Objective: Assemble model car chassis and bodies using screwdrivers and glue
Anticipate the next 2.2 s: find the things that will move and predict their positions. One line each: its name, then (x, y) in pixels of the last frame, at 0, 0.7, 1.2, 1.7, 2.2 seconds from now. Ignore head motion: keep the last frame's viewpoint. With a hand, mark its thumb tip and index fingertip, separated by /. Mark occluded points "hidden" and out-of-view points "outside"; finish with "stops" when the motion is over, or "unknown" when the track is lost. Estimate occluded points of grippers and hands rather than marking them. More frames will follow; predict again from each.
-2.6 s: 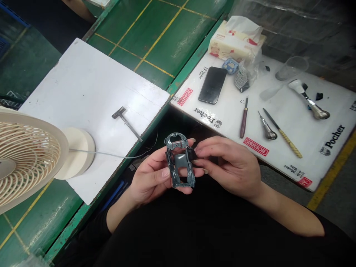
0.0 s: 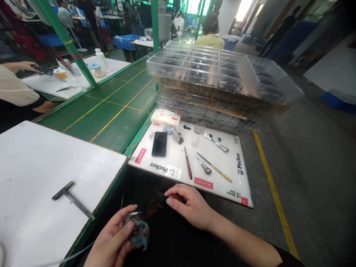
gray-blue model car body: (137, 230) (159, 233) (158, 239) (156, 237) (145, 221)
left hand: (139, 216)/(138, 206) (149, 222)/(151, 212) (148, 226)/(149, 221) (145, 222)/(147, 219) (140, 214)/(138, 208)
right hand: (166, 199)/(165, 196) (157, 216)/(154, 214) (155, 217)/(154, 221) (153, 216)/(152, 217) (204, 145)/(206, 147)

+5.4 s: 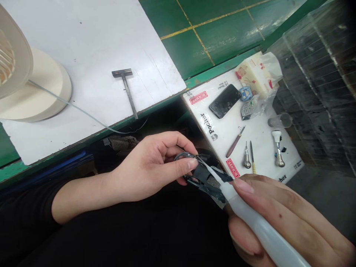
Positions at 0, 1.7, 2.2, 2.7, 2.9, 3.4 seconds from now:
gray-blue model car body: (203, 177) (202, 176) (200, 171) (185, 153) (213, 132) (225, 121)
small translucent glue bottle: (264, 230) (264, 230) (309, 186) (233, 149) (257, 166) (253, 178)
left hand: (209, 166)/(197, 159) (202, 162)/(197, 160) (195, 160)/(188, 156) (185, 141)/(177, 138) (209, 126)/(205, 123) (215, 119)/(220, 114)
right hand: (225, 207)/(244, 180) (229, 210)/(249, 181) (254, 175)/(296, 164) (243, 141)/(229, 139) (273, 156)/(256, 154) (268, 173)/(252, 166)

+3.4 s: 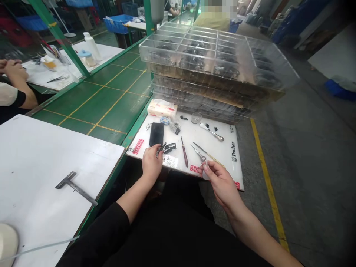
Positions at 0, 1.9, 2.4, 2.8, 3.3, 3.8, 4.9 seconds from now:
small translucent glue bottle: (206, 173) (55, 254) outside outside hidden hidden hidden
red-handled craft knife: (184, 153) (147, 171) (56, 245) (53, 247) (43, 260) (97, 212) (79, 223)
left hand: (161, 152)/(161, 146) (65, 218)/(68, 209) outside outside outside (57, 247)/(63, 242) (63, 240)/(73, 232)
right hand: (204, 165)/(202, 164) (150, 192)/(141, 180) (96, 234)/(31, 254) (93, 237)/(30, 260) (90, 247)/outside (110, 214)/(94, 213) (96, 214)/(86, 221)

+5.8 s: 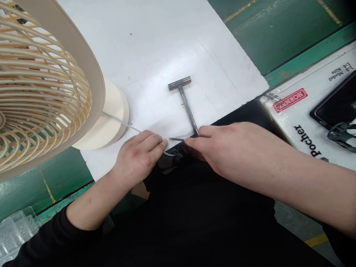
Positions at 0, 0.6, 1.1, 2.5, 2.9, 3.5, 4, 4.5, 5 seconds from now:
red-handled craft knife: (183, 140) (181, 141) (181, 142) (236, 166) (339, 223) (274, 166) (206, 147) (194, 146) (194, 144)
left hand: (160, 145)/(168, 144) (159, 146)/(168, 144) (159, 147)/(169, 145) (191, 174)/(194, 175) unknown
right hand: (207, 146)/(191, 143) (204, 148)/(186, 144) (203, 148)/(188, 145) (252, 177)/(234, 164) (331, 225)/outside (286, 181)/(271, 163) (223, 163)/(208, 147) (218, 173)/(197, 148) (218, 172)/(196, 147)

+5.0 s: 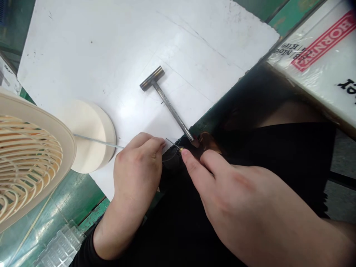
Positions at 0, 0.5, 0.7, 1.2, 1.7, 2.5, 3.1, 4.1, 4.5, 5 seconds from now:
red-handled craft knife: (181, 150) (202, 135) (234, 144) (214, 185) (176, 167) (174, 196) (160, 125) (178, 143) (268, 186) (323, 176)
left hand: (156, 144)/(165, 146) (158, 144)/(166, 146) (154, 146)/(165, 148) (151, 153)/(164, 144) (156, 153)/(167, 144) (159, 155)/(167, 145) (150, 154)/(161, 158) (152, 153)/(162, 151) (155, 155)/(164, 146) unknown
right hand: (215, 181)/(186, 152) (219, 164)/(198, 151) (216, 169)/(215, 127) (201, 176)/(181, 175) (181, 181)/(171, 178) (171, 179)/(169, 191) (159, 136)/(158, 144) (172, 151)/(172, 159) (230, 187)/(226, 184) (317, 174)/(300, 166)

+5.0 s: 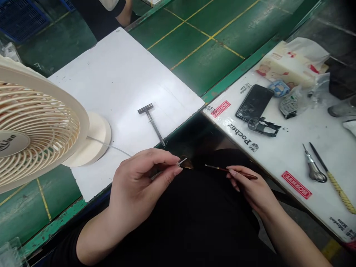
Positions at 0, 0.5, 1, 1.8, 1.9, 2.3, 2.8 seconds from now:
small translucent glue bottle: hidden hidden hidden (115, 210) (117, 207) (123, 200) (120, 200)
red-handled craft knife: (234, 171) (283, 203) (201, 166) (149, 182) (147, 181) (144, 178) (131, 181)
left hand: (178, 168)/(179, 164) (199, 164)/(200, 161) (149, 166)/(148, 165) (117, 191)/(120, 190) (119, 189)/(121, 188) (117, 181)/(122, 184) (115, 180)/(120, 184)
right hand: (229, 169)/(226, 169) (269, 198)/(268, 194) (215, 176)/(210, 168) (156, 186)/(143, 180) (154, 184)/(141, 179) (148, 181)/(139, 175) (138, 186)/(128, 180)

